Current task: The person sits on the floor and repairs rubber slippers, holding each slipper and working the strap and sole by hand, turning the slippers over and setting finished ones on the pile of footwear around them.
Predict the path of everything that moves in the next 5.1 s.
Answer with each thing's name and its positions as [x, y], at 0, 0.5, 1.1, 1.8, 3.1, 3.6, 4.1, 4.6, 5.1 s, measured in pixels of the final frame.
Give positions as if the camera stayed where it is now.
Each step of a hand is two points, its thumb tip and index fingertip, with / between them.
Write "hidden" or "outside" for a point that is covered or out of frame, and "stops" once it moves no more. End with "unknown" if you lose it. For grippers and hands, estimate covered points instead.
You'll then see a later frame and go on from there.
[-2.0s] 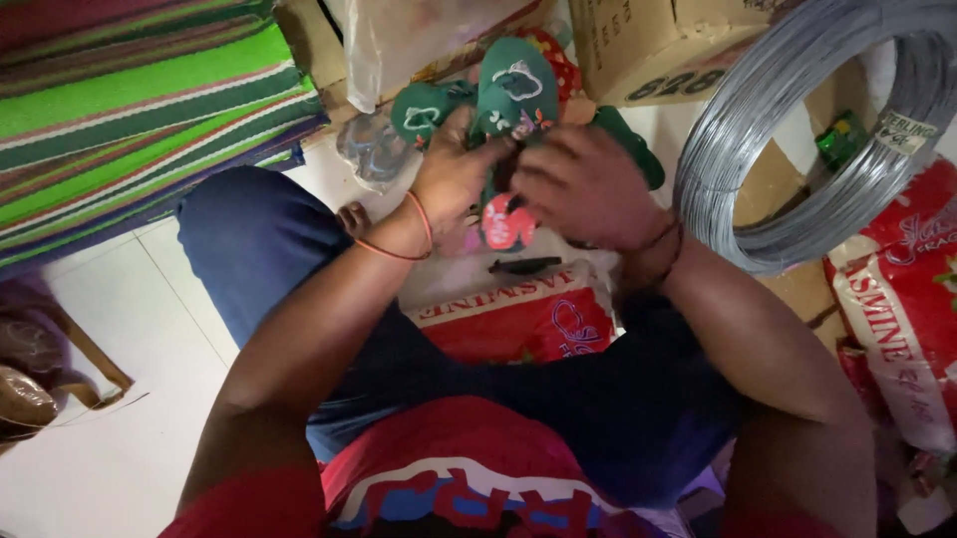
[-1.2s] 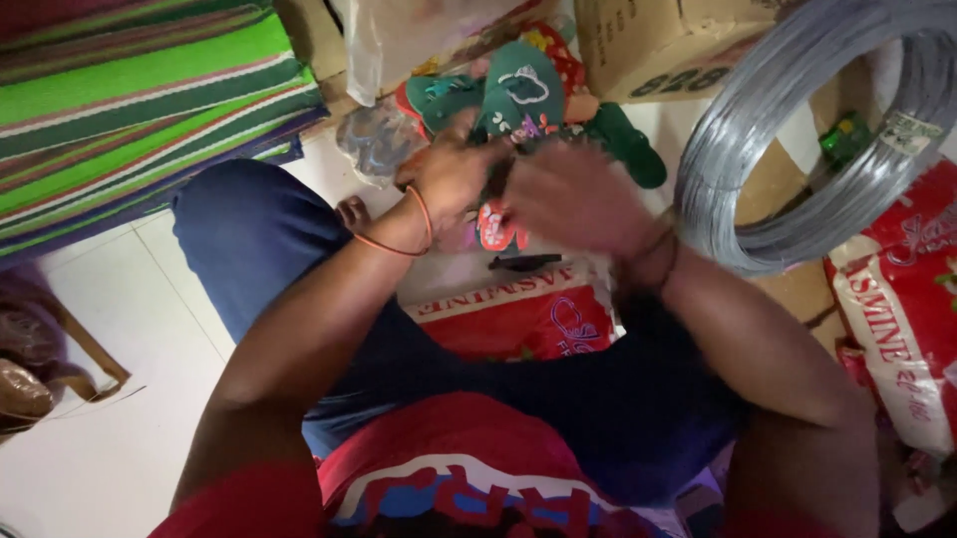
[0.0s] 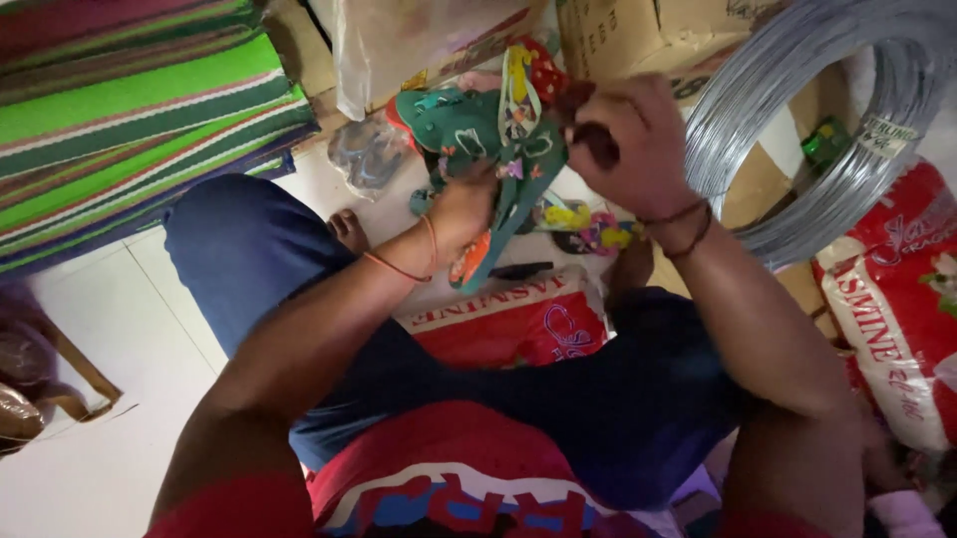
green flip-flop with orange print: [511, 197] [508, 198] [513, 207] [526, 211] [562, 102] [531, 101] [517, 78] [511, 99] [513, 136]
green flip-flop with white toe print: [461, 157] [447, 173] [469, 166] [450, 186] [527, 202] [499, 177] [467, 148] [429, 114] hidden
dark red cloth: [586, 123] [580, 136] [571, 155] [579, 177] [633, 117] [603, 121] [592, 159] [582, 192] [572, 222]
left hand: [502, 177]/[516, 180] [506, 167]/[517, 161] [509, 167]/[527, 153] [525, 181]/[531, 171] [540, 172]/[541, 140] [527, 132]/[525, 100] [482, 108]/[479, 49] [488, 121]/[459, 55] [494, 134]/[482, 77]
right hand: [565, 150]/[566, 133] [521, 235]/[506, 204] [563, 189]/[569, 160] [581, 189]/[575, 163] [601, 147]/[624, 138] [576, 173]/[605, 152] [524, 191]/[536, 144] [486, 227]/[480, 199] [542, 239]/[542, 207]

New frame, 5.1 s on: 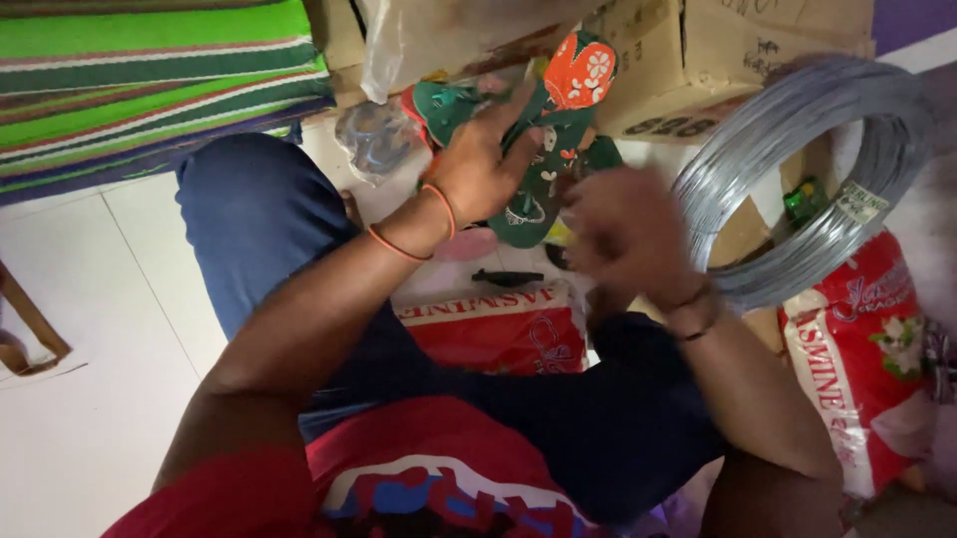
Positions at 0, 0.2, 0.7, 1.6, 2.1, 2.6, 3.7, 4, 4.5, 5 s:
green flip-flop with orange print: [550, 143] [560, 157] [564, 166] [549, 166] [546, 165] [549, 181] [553, 207] stops
green flip-flop with white toe print: hidden hidden hidden [485, 127] [481, 129] [501, 147] [520, 163] [525, 168] [504, 157] [501, 154]
dark red cloth: [595, 239] [491, 248] [497, 248] [545, 176] [543, 176] [578, 166] [605, 164] [621, 152] [570, 177] [606, 148]
left hand: [533, 138]/[533, 80] [539, 153]/[545, 98] [540, 158]/[549, 110] [540, 153]/[544, 110] [532, 152]/[538, 109] [542, 159]/[551, 122] [545, 196]/[566, 147] stops
right hand: [562, 249]/[568, 218] [513, 269]/[493, 248] [522, 268]/[502, 246] [541, 206]/[535, 190] [557, 211]/[553, 198] [578, 195]/[578, 172] [608, 186]/[602, 171] [611, 175]/[612, 153] [579, 206]/[573, 187] [605, 170]/[606, 154]

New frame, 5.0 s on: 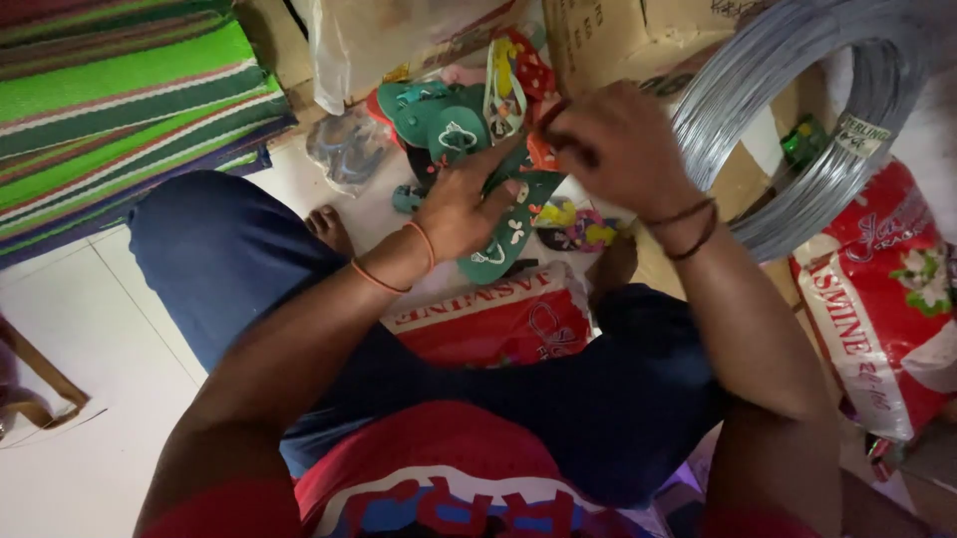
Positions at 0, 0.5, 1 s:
green flip-flop with orange print: [523, 197] [522, 191] [506, 168]
dark red cloth: [559, 131] [602, 116] [490, 211]
left hand: [508, 191]/[519, 137] [510, 177]/[513, 135] [497, 153]/[498, 122]
right hand: [563, 154]/[560, 137] [586, 128]/[585, 106] [502, 234]/[484, 220]

